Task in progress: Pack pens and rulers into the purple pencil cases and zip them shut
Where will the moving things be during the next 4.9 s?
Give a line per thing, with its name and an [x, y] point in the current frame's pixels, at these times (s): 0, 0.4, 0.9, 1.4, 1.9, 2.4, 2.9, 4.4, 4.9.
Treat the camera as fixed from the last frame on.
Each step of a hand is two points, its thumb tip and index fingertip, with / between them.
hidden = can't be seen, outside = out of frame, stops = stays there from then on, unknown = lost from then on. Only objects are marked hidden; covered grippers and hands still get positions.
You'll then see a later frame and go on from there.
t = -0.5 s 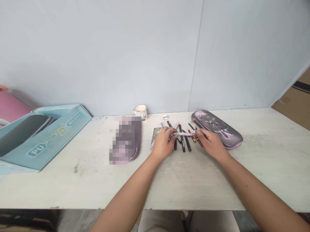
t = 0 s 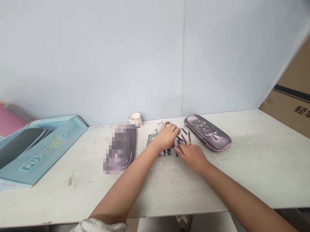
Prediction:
purple embossed pencil case: [207, 133] [209, 130] [199, 131] [182, 134] [175, 136] [175, 130] stops
purple embossed pencil case: [121, 148] [121, 148] [121, 148] [121, 148] [121, 150] [115, 157] [162, 174] [253, 133] [243, 139]
light pink pen: [176, 142] [161, 137] [142, 131] stops
bunch of dark pens: [182, 139] [185, 139] [169, 135] [164, 139] [159, 139] stops
left hand: [173, 137]/[178, 134] [185, 140]/[188, 135] [177, 146]/[176, 140] [176, 136]/[172, 139] [141, 128]/[135, 125] [114, 144]/[120, 151] [171, 172]/[168, 169] [260, 127]/[237, 125] [226, 126]/[218, 119]
right hand: [177, 147]/[182, 152] [198, 131]/[198, 133] [201, 133]/[204, 127] [180, 137]/[186, 128] [167, 136]/[171, 129] [116, 176]/[121, 162] [194, 157]/[189, 160] [272, 139]/[267, 124] [270, 149]/[266, 136]

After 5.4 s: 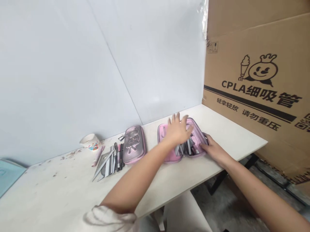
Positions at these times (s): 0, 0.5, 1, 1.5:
purple embossed pencil case: [182, 140] [194, 114] [161, 131] [176, 111]
bunch of pens and rulers: [186, 146] [191, 122] [164, 144] [165, 144]
left hand: [191, 128]/[186, 116] [192, 107]/[186, 95] [158, 125]/[157, 122] [154, 133]/[155, 126]
right hand: [201, 145]/[200, 133] [205, 120]/[200, 104] [162, 135]/[159, 124] [184, 112]/[181, 98]

